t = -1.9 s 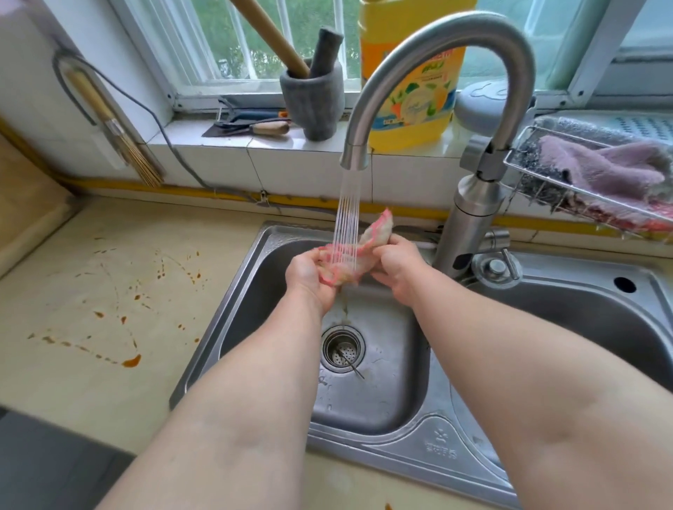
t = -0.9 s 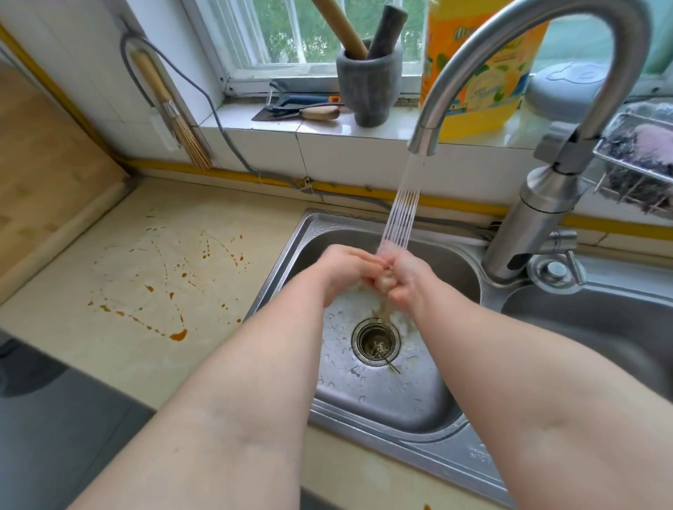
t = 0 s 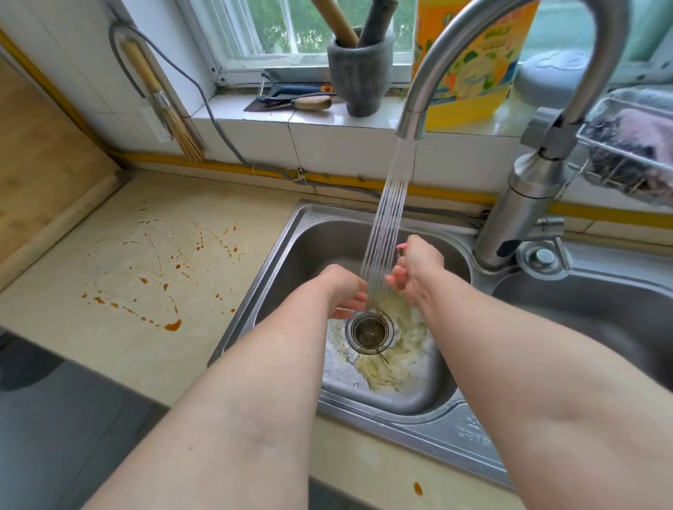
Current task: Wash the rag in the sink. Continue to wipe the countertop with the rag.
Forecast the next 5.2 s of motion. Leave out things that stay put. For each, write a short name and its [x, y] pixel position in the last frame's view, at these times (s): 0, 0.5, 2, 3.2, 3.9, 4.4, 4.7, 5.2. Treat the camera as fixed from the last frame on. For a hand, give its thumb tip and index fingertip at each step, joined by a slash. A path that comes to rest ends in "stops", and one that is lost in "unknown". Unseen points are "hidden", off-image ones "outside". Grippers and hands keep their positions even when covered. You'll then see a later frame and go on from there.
beige rag with pink edging: [397, 265] [521, 277] [434, 279] [540, 342] outside outside outside outside
metal faucet lever handle: [562, 252] [564, 253] [565, 225] [565, 225] [565, 225] [565, 225] [565, 225] hidden
left hand: [362, 285]/[367, 288] [457, 291]/[463, 297] [375, 287]/[376, 285] [522, 321]/[512, 326] outside outside outside outside
right hand: [405, 250]/[392, 249] [533, 276]/[516, 273] [428, 253]/[433, 268] [558, 354]/[557, 348] outside outside outside outside

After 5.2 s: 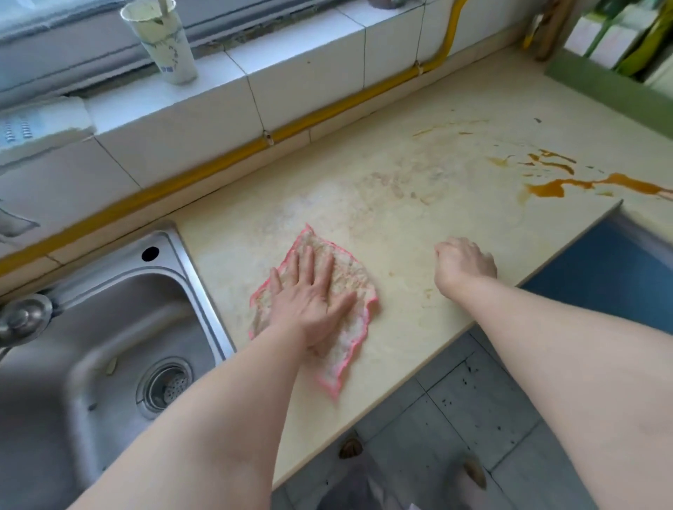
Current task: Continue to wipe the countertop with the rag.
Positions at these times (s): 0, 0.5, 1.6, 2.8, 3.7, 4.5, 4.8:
beige rag with pink edging: [316, 307] [403, 301] [294, 204] [403, 304] [424, 258] [450, 125] [523, 118]
left hand: [352, 291]/[330, 251] [446, 276]/[413, 242] [312, 167]/[267, 167] [413, 269]/[362, 265] [441, 228]/[394, 215] [481, 102]/[446, 89] [561, 107]/[541, 90]
right hand: [453, 258]/[437, 257] [511, 239]/[479, 222] [441, 154]/[421, 151] [561, 199]/[526, 193] [562, 186]/[532, 182] [585, 127]/[564, 114] [627, 133]/[606, 130]

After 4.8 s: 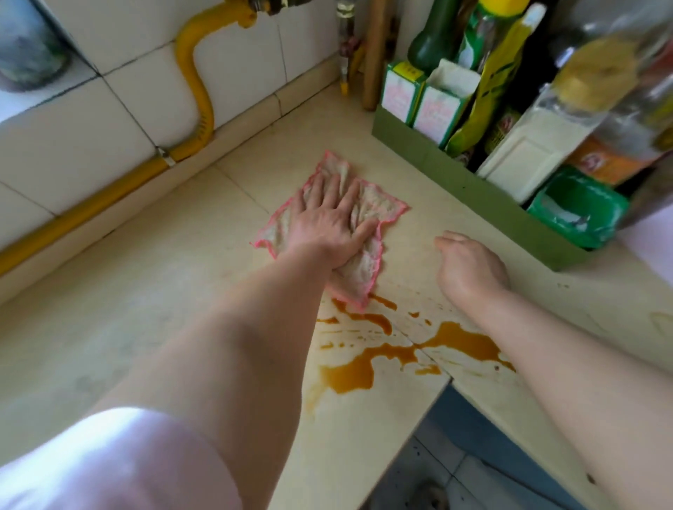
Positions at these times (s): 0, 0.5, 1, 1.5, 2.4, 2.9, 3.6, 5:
beige rag with pink edging: [334, 226] [301, 293] [314, 366] [455, 352] [256, 293] [263, 163] [351, 166] outside
left hand: [376, 216]/[356, 177] [329, 269]/[311, 232] [354, 334]/[277, 307] [486, 335]/[478, 305] [290, 283]/[251, 262] [289, 159]/[264, 141] [381, 164]/[371, 141] outside
right hand: [459, 259]/[440, 241] [472, 271]/[459, 259] [516, 297]/[489, 296] [585, 327]/[548, 311] [467, 269]/[442, 235] [419, 214]/[405, 195] [425, 210]/[408, 204] outside

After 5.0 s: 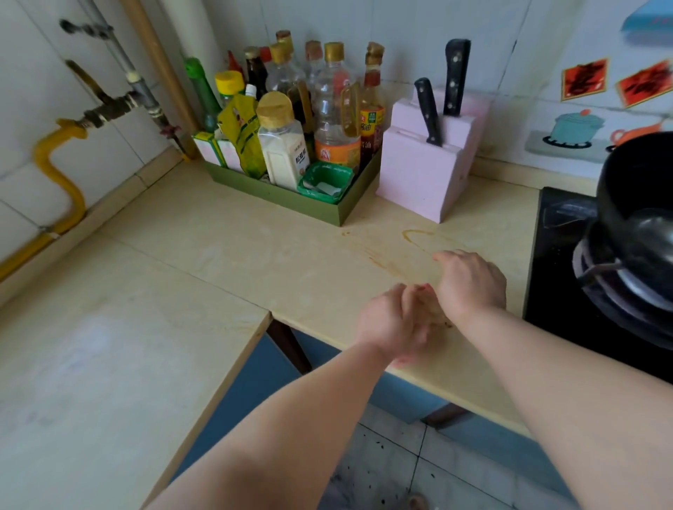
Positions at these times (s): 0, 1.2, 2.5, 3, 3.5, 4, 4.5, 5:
beige rag with pink edging: [421, 318] [132, 342] [264, 304] [211, 359] [315, 292] [457, 362] [364, 299] [376, 236]
left hand: [418, 298]/[412, 289] [144, 336]/[120, 322] [261, 329]/[254, 284] [216, 380]/[196, 338] [323, 299]/[312, 274] [481, 398]/[479, 354] [383, 312]/[365, 281] [387, 246]/[374, 221]
right hand: [450, 269]/[438, 254] [281, 296]/[263, 288] [339, 327]/[324, 313] [341, 341]/[330, 333] [464, 333]/[450, 316] [523, 360]/[506, 345] [519, 349]/[501, 330] [514, 301]/[506, 288]

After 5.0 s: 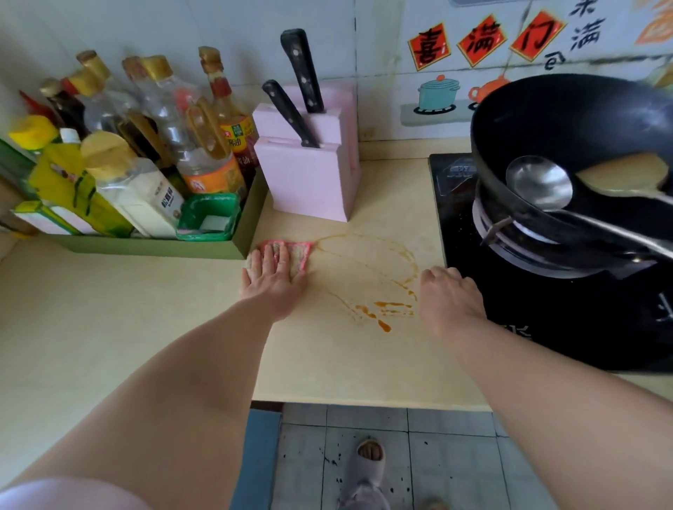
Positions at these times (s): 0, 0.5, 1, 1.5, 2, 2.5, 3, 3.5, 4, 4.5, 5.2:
beige rag with pink edging: [286, 259] [374, 239] [412, 283] [287, 319] [418, 344] [410, 269] [408, 193] [394, 202] [322, 267] [340, 326] [134, 427]
left hand: [301, 267]/[280, 243] [391, 248]/[375, 222] [422, 300]/[419, 265] [311, 326]/[280, 300] [431, 370]/[419, 322] [422, 284]/[414, 251] [417, 206]/[412, 178] [407, 213]/[392, 188] [334, 280]/[317, 251] [362, 340]/[331, 305] [155, 441]/[113, 411]
right hand: [437, 284]/[427, 271] [439, 274]/[424, 271] [471, 306]/[451, 300] [456, 348]/[430, 336] [497, 357]/[474, 346] [463, 316]/[433, 308] [437, 252]/[424, 253] [419, 251]/[419, 237] [386, 289]/[381, 275] [438, 334]/[423, 314] [249, 429]/[226, 407]

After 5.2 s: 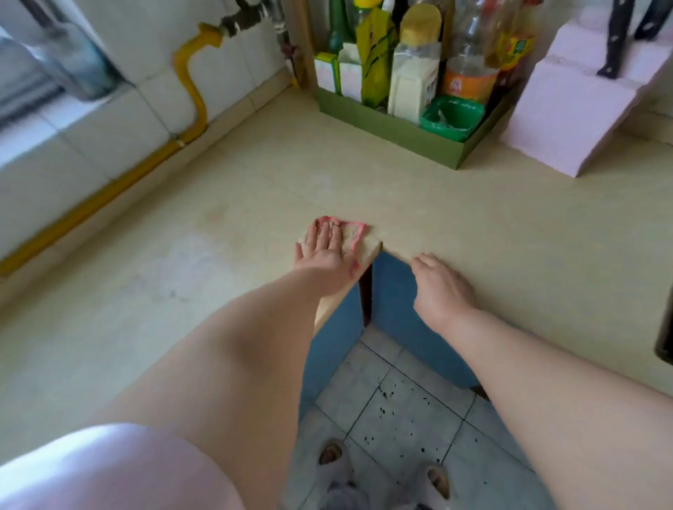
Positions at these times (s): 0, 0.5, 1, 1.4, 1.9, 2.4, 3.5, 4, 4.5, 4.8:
beige rag with pink edging: [343, 238] [166, 301] [104, 307] [175, 322] [48, 374] [99, 364] outside outside hidden hidden
left hand: [354, 254]/[332, 221] [172, 309]/[157, 284] [99, 305]/[117, 292] [62, 413]/[18, 410] [58, 439]/outside [56, 439]/outside outside unknown
right hand: [433, 281]/[415, 260] [245, 295]/[230, 281] [140, 274]/[155, 273] [155, 327]/[172, 292] [36, 398]/[24, 367] [94, 386]/[82, 353] outside outside unknown

